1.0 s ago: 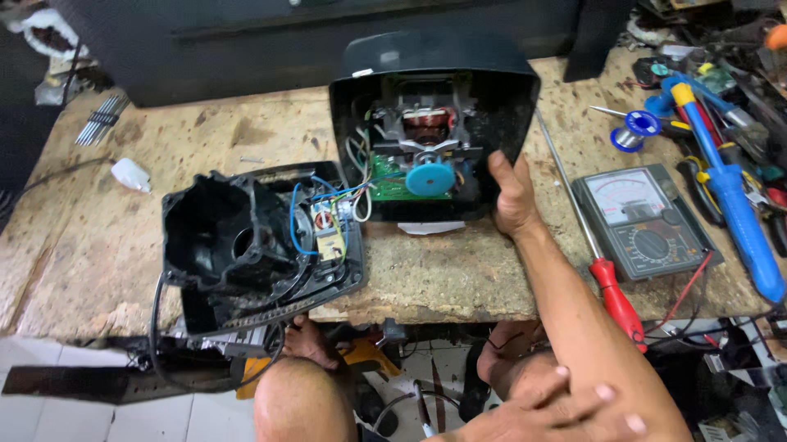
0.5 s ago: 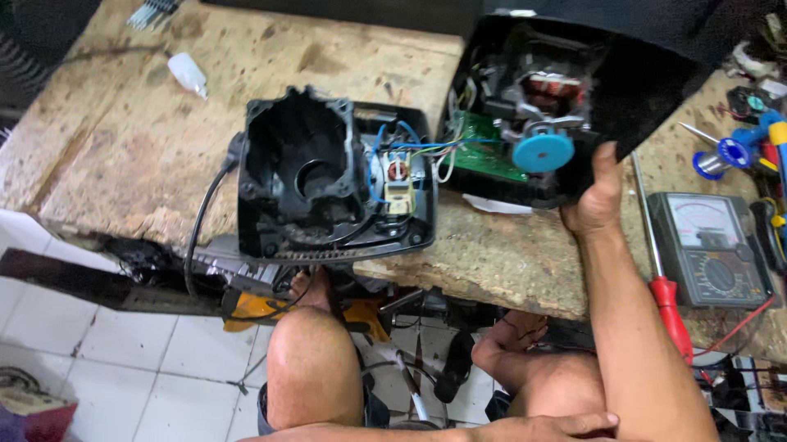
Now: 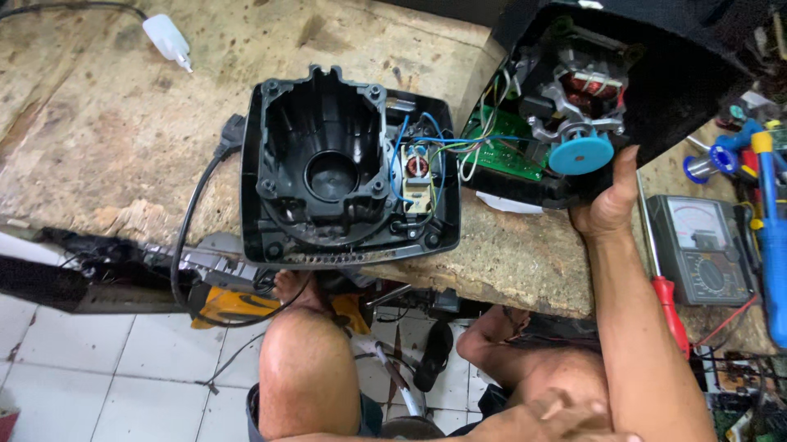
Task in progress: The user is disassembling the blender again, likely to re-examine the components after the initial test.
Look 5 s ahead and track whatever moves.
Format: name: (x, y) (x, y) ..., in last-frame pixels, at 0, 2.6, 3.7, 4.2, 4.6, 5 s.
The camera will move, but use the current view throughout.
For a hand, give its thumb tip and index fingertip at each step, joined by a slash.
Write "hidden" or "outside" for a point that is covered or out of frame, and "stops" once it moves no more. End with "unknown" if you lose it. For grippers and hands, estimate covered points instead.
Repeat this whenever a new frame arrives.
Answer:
black blender housing with motor and blue fan: (590, 98) (571, 112) (570, 106) (584, 105) (592, 92) (589, 94)
left hand: outside/(621, 433) outside (482, 389)/(495, 356) (485, 391)/(492, 367) (491, 394)/(505, 359) (492, 403)/(507, 362)
right hand: (633, 150)/(599, 115) (625, 149)/(609, 113) (648, 138)/(621, 106) (656, 137)/(614, 103) (680, 116)/(620, 81) (669, 125)/(611, 96)

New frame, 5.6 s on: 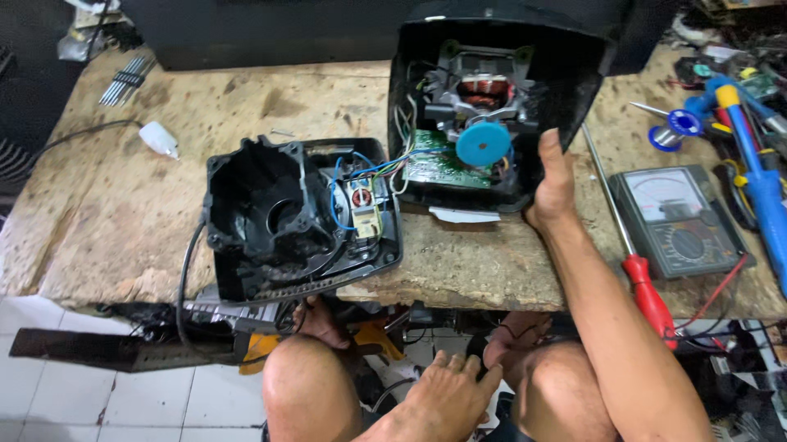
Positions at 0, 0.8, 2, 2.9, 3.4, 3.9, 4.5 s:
black blender housing with motor and blue fan: (492, 110) (479, 120) (480, 82) (468, 71) (471, 73) stops
left hand: (481, 422)/(491, 374) (476, 417)/(487, 372) (482, 410)/(496, 358) (493, 376)/(499, 366) (495, 377)/(494, 365) (493, 386)/(495, 369) (486, 385)/(491, 374)
right hand: (551, 131)/(533, 111) (546, 138)/(544, 114) (539, 83)/(516, 81) (526, 68)/(507, 74) (526, 76)/(511, 81) (526, 84)/(516, 92) (527, 88)/(517, 97)

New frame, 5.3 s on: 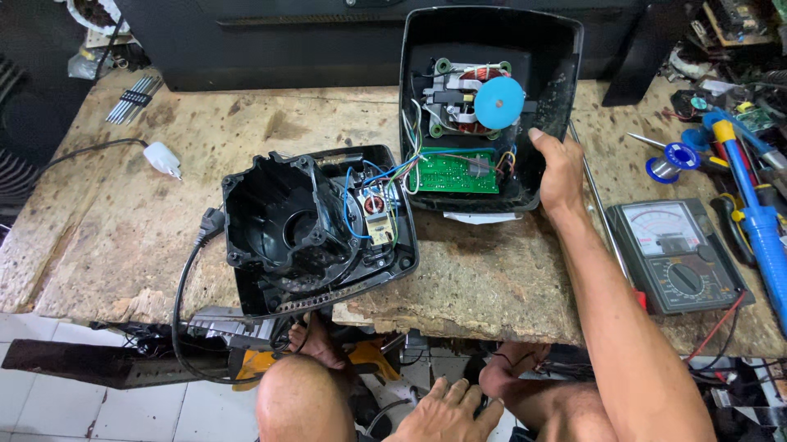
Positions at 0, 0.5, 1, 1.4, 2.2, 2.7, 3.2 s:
black blender housing with motor and blue fan: (488, 108) (492, 119) (485, 120) (492, 117) (515, 144) (531, 152) (520, 152)
black blender base cover: (320, 231) (320, 231) (320, 231) (320, 231) (335, 234) (346, 221) (345, 227)
left hand: (488, 424)/(489, 408) (475, 433)/(486, 402) outside/(487, 407) outside/(492, 405) (254, 265)/(238, 231) (253, 210)/(254, 196) (247, 224)/(255, 196)
right hand: (535, 131)/(525, 128) (539, 140)/(530, 135) (538, 141)/(528, 135) (539, 141)/(530, 139) (545, 171)/(541, 153) (556, 174)/(561, 164) (550, 194)/(560, 160)

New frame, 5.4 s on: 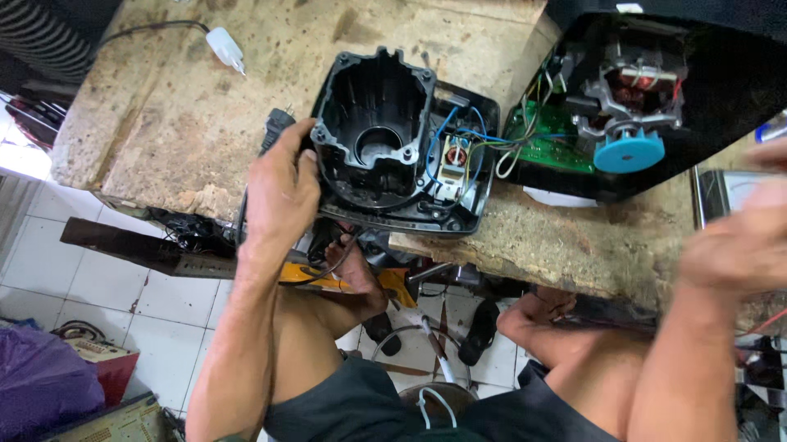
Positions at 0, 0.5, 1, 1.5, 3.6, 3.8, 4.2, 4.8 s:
black power plug with cord: (278, 124) (278, 124) (278, 124) (278, 124) (131, 134) (287, 208) (468, 285) (453, 282)
gray analog multimeter: (738, 196) (738, 196) (738, 196) (738, 196) (738, 196) (738, 196) (782, 238) (681, 298)
left hand: (307, 155)/(312, 119) (422, 123)/(430, 93) (465, 192)/(463, 182) (452, 173)/(466, 169) (172, 131)/(141, 107) (326, 238)/(287, 165) (483, 317)/(486, 260) (467, 314)/(468, 262)
right hand: outside/(744, 164) (462, 198)/(460, 181) (496, 211)/(483, 195) (463, 195)/(473, 193) (774, 298)/outside (741, 310)/outside outside (668, 371)/(718, 362)

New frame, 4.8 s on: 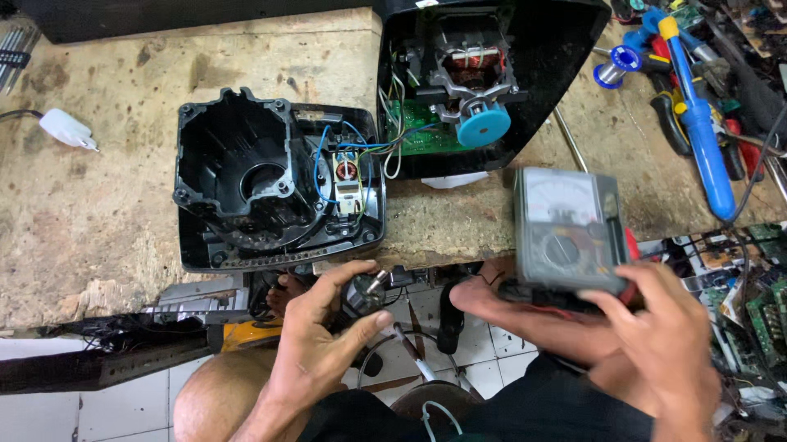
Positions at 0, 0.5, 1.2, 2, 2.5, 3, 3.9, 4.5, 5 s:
black power plug with cord: (364, 292) (359, 295) (473, 350) (403, 302) (399, 286) (393, 302) (347, 289) (302, 303) (197, 367)
gray analog multimeter: (567, 231) (557, 171) stops
red multimeter probe: hidden hidden hidden (556, 347) (662, 304) (551, 247) (568, 298) (544, 312) (644, 305)
black multimeter probe: hidden hidden hidden hidden (491, 372) (430, 294) (429, 260) (375, 328) (253, 418)
left hand: (388, 317)/(375, 267) (403, 308)/(385, 276) (464, 373)/(472, 352) (440, 298)/(410, 279) (402, 301)/(411, 270) (400, 314)/(406, 284) (316, 303)/(355, 273) (295, 309)/(318, 285) (152, 390)/(219, 357)
right hand: (585, 296)/(617, 273) (539, 275)/(569, 260) (447, 374)/(436, 351) (540, 352)/(533, 380) (654, 347)/(643, 368) (600, 247)/(561, 270) (532, 298)/(508, 304) (502, 317)/(472, 311) (594, 267)/(582, 259)

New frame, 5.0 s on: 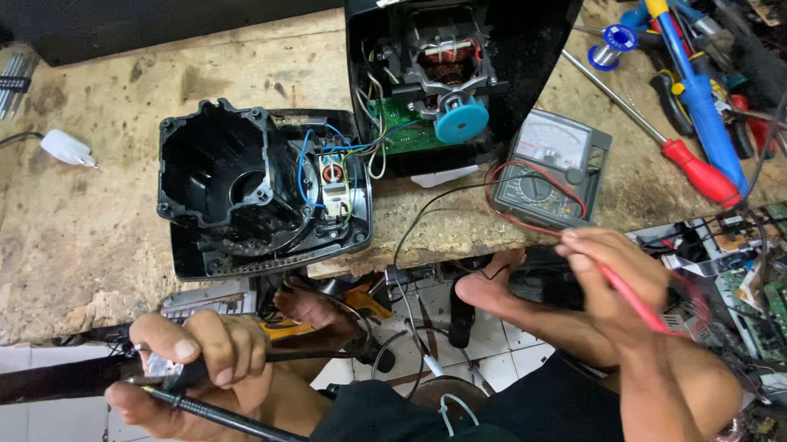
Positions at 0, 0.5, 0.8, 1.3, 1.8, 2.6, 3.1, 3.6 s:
black power plug with cord: (176, 368) (181, 343) (192, 342) (291, 285) (293, 274) (297, 267) stops
red multimeter probe: (630, 296) (589, 264) (570, 249) (496, 203) (379, 195) (385, 185) stops
black multimeter probe: (221, 416) (221, 396) (233, 394) (327, 323) (327, 306) (331, 301) (335, 303) (338, 302)
left hand: (117, 392)/(190, 358) (122, 362)/(195, 338) (146, 354)/(205, 335) (271, 270)/(308, 266) (276, 264)/(309, 251) (279, 257)/(312, 251) (278, 259)/(310, 254) (279, 260)/(311, 247)
right hand: (579, 258)/(567, 250) (711, 333)/(731, 290) (548, 220)/(557, 213) (449, 216)/(453, 196) (349, 204)/(351, 202) (352, 198)/(361, 198) stops

